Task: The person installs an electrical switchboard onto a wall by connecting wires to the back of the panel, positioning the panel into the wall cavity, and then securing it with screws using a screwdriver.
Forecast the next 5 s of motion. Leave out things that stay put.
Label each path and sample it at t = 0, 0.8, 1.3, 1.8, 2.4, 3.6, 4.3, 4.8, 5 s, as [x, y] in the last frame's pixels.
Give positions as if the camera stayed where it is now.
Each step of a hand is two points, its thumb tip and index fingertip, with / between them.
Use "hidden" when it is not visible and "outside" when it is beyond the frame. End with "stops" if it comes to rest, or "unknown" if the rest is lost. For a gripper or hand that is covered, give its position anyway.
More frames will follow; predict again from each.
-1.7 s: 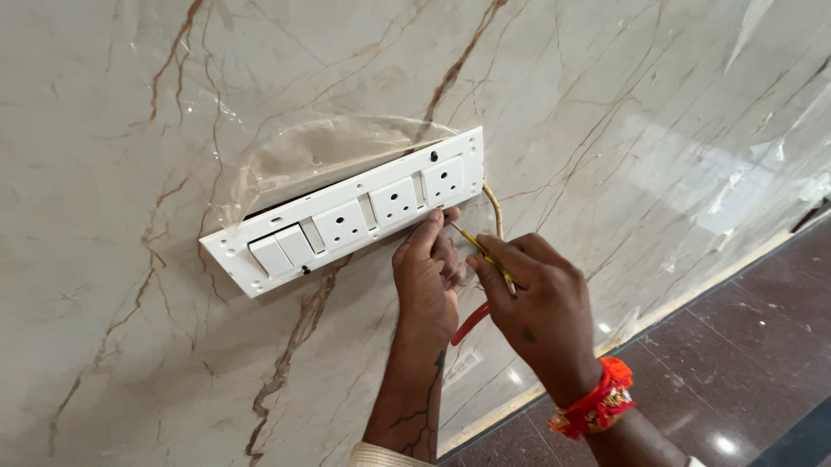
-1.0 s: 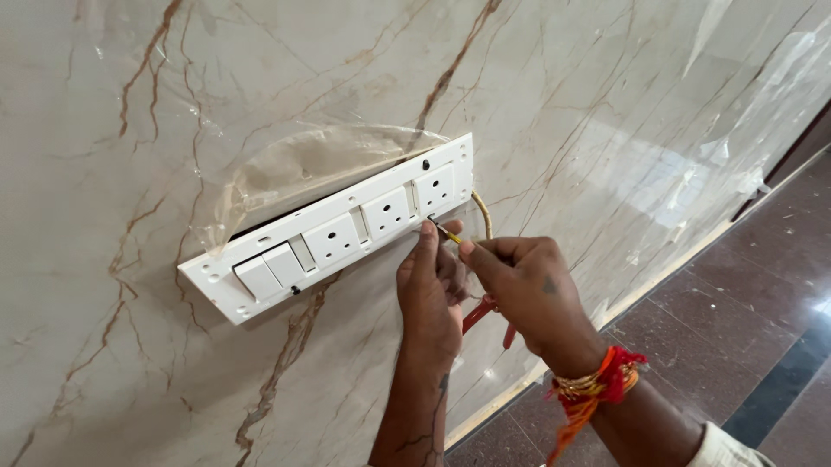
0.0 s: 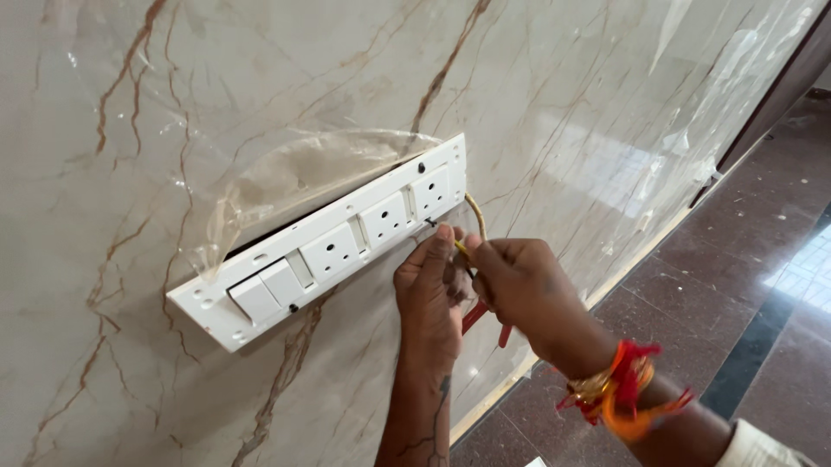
white switchboard panel: [331, 243] [331, 243] [331, 243] [331, 243] [331, 243] [359, 237] [361, 244] [369, 242] [377, 234]
yellow screwdriver: [464, 250] [465, 241] [470, 258] [495, 281] [467, 322] [320, 288] [352, 262] [341, 253] [338, 252]
left hand: [443, 234]/[461, 240] [435, 247]/[468, 263] [403, 292]/[463, 285] [381, 307]/[446, 284] [369, 361]/[380, 309] [234, 318]/[200, 306] [241, 321]/[215, 308] [313, 415]/[220, 388] [337, 378]/[259, 360]
right hand: [466, 232]/[468, 280] [468, 234]/[453, 272] [464, 260]/[462, 286] [482, 293]/[488, 298] [426, 342]/[419, 327] [258, 276]/[254, 246] [290, 287]/[288, 255] stops

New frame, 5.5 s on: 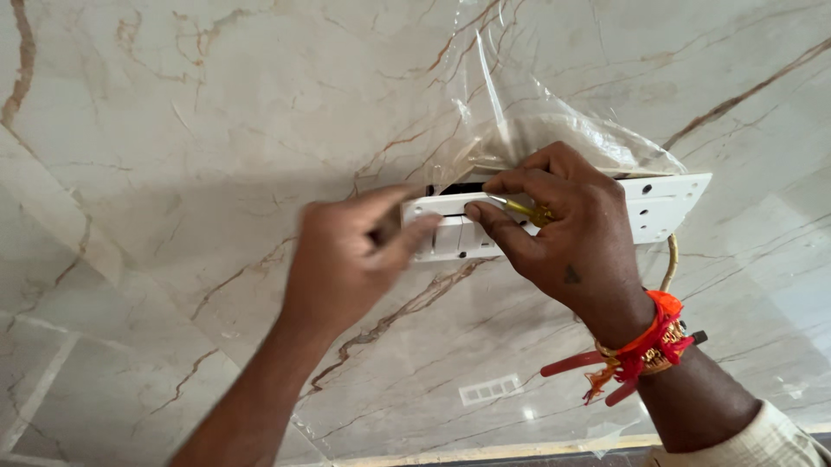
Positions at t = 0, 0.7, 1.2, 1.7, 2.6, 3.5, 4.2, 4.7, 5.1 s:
white switchboard panel: [556, 218] [523, 206] [511, 208] [508, 198] [520, 222] [520, 228] [530, 230] [530, 230] [522, 201]
yellow screwdriver: [526, 210] [531, 277] [513, 252] [493, 251] [491, 273] [492, 271] [502, 252] [513, 253] [500, 229]
black screw: hidden [459, 196] [448, 195] [446, 191] [457, 217] [451, 215] [455, 195] [460, 197] [466, 192]
left hand: [450, 247]/[428, 204] [423, 207]/[397, 202] [426, 218]/[400, 212] [427, 221]/[402, 216] [414, 228]/[387, 229] [400, 226]/[387, 225] [463, 273]/[499, 295] [456, 282]/[461, 279] [441, 171]/[413, 157]
right hand: [472, 207]/[491, 181] [503, 276]/[535, 256] [505, 275]/[504, 253] [483, 279]/[497, 241] [477, 266]/[493, 238] [480, 259]/[496, 242] [497, 260]/[514, 255] [493, 259]/[512, 283] [502, 246]/[514, 273]

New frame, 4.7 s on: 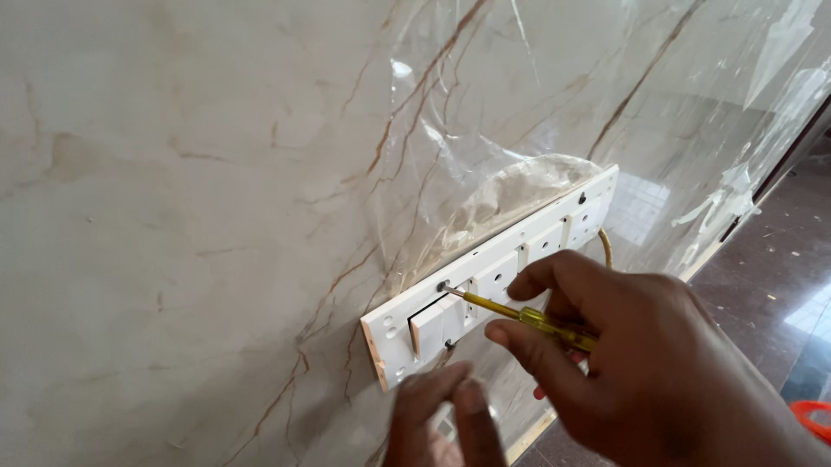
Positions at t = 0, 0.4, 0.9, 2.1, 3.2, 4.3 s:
white switchboard panel: [506, 270] [538, 266] stops
yellow screwdriver: [526, 315] [509, 301] [580, 376] [654, 207] [629, 161] [661, 189]
clear plastic film: [487, 188] [487, 188] [460, 172] [463, 120] [422, 114] [399, 100]
black screw: [443, 285] [460, 280] hidden [368, 289] stops
left hand: [478, 381]/[473, 368] [445, 288]/[398, 288] [424, 189]/[406, 206] [581, 106]/[562, 116] [644, 75]/[604, 88] [692, 93]/[657, 103]
right hand: [516, 338]/[538, 346] [533, 326]/[549, 342] [552, 381]/[562, 369] [636, 199]/[622, 196] [616, 166]/[621, 188] [644, 204]/[646, 221]

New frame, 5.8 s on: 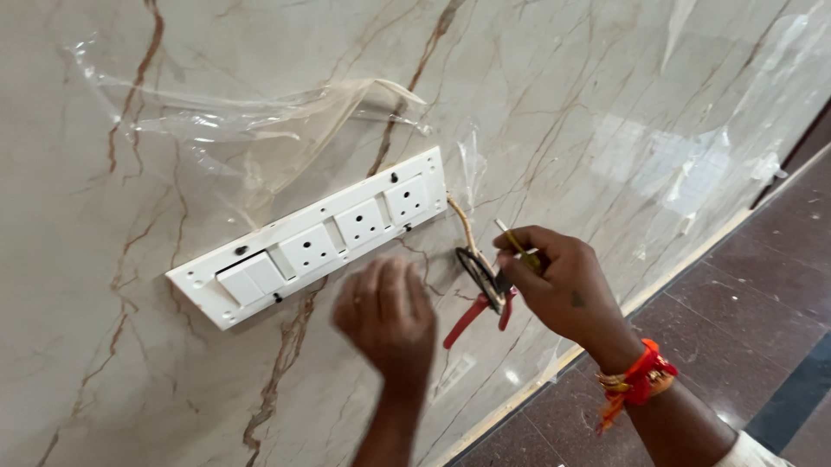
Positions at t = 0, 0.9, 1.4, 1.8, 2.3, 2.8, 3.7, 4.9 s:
white switchboard panel: [318, 239] [307, 246] [295, 253] [279, 249] [300, 255] [303, 254] [286, 252] [280, 252]
yellow screwdriver: [521, 248] [442, 193] [283, 297] [139, 319] [380, 283] [440, 239] [371, 219] [363, 206]
black screw: [393, 178] [393, 178] [393, 178] [393, 178] [393, 178] [393, 178] [380, 190] [367, 187]
left hand: [413, 265]/[397, 263] [316, 258]/[305, 204] [354, 253]/[308, 210] [349, 253]/[321, 211] [357, 251]/[331, 209] [370, 254]/[341, 210] [358, 251]/[329, 208] [351, 248]/[322, 208]
right hand: [507, 253]/[503, 243] [394, 215]/[423, 198] [234, 307]/[258, 299] [150, 307]/[139, 293] [350, 309]/[366, 269] [428, 252]/[434, 224] [367, 234]/[375, 211] [372, 212]/[408, 254]

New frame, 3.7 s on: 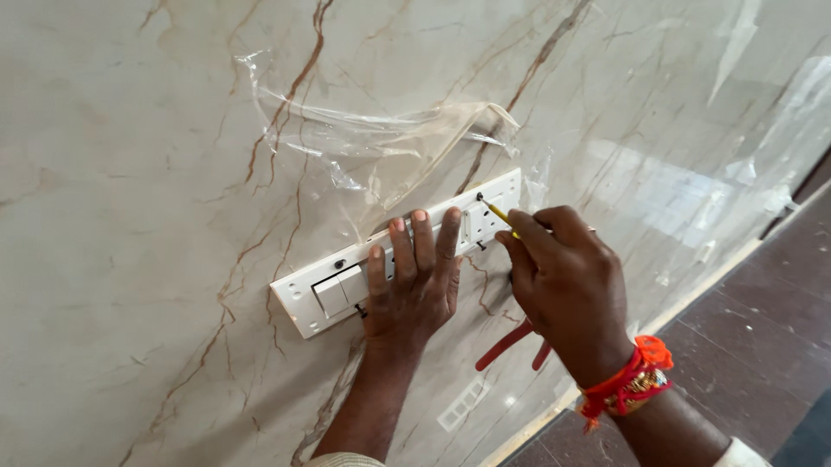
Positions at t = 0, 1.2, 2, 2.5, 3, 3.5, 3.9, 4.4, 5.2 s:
yellow screwdriver: [509, 222] [487, 210] [503, 218] [522, 283] [508, 280] [492, 278] [491, 271] [503, 274] [493, 272]
left hand: [462, 255]/[452, 211] [452, 253]/[442, 211] [451, 256]/[443, 211] [475, 254]/[449, 206] [480, 252]/[453, 210] [474, 254]/[450, 213] [476, 250]/[449, 209] stops
right hand: [504, 236]/[512, 214] [498, 216]/[529, 258] [497, 218]/[514, 242] [508, 292]/[524, 285] [493, 288]/[518, 288] [492, 280]/[512, 296] [492, 276]/[511, 295] [494, 287]/[493, 276] [497, 272]/[509, 303]

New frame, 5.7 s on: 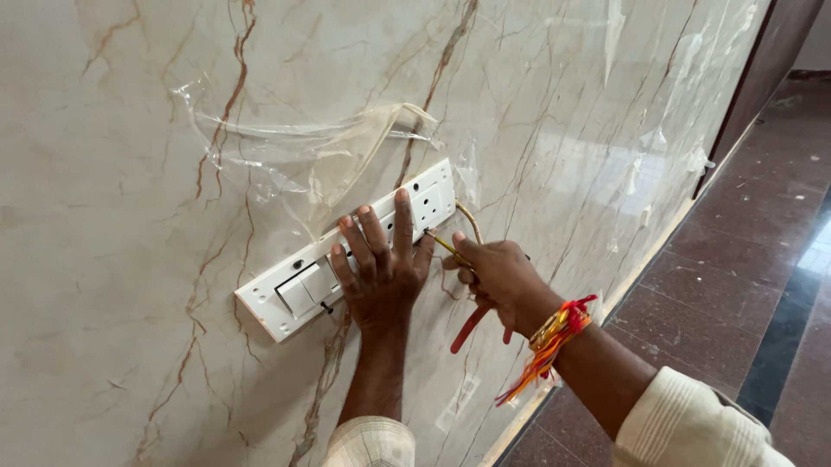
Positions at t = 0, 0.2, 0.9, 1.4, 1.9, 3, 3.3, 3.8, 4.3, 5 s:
yellow screwdriver: [453, 250] [460, 248] [450, 247] [447, 294] [361, 355] [370, 337] [360, 337] [359, 323] hidden hidden
black screw: [327, 307] [327, 307] [327, 307] [327, 307] [333, 309] [344, 311] [342, 312] [339, 303] [329, 303] [343, 300]
left hand: [431, 228]/[398, 193] [429, 231]/[400, 194] [429, 232]/[396, 195] [426, 275]/[414, 240] [332, 333]/[349, 316] [338, 324]/[360, 320] [333, 323]/[351, 323] [326, 321]/[347, 317] [325, 321]/[342, 315] [341, 316]/[353, 312]
right hand: [453, 237]/[446, 269] [442, 251]/[460, 249] [444, 254]/[461, 249] [432, 294]/[444, 288] [348, 361]/[353, 337] [368, 320]/[372, 359] [356, 342]/[382, 365] [367, 327]/[387, 363] [350, 319]/[354, 355] [370, 332]/[399, 331]

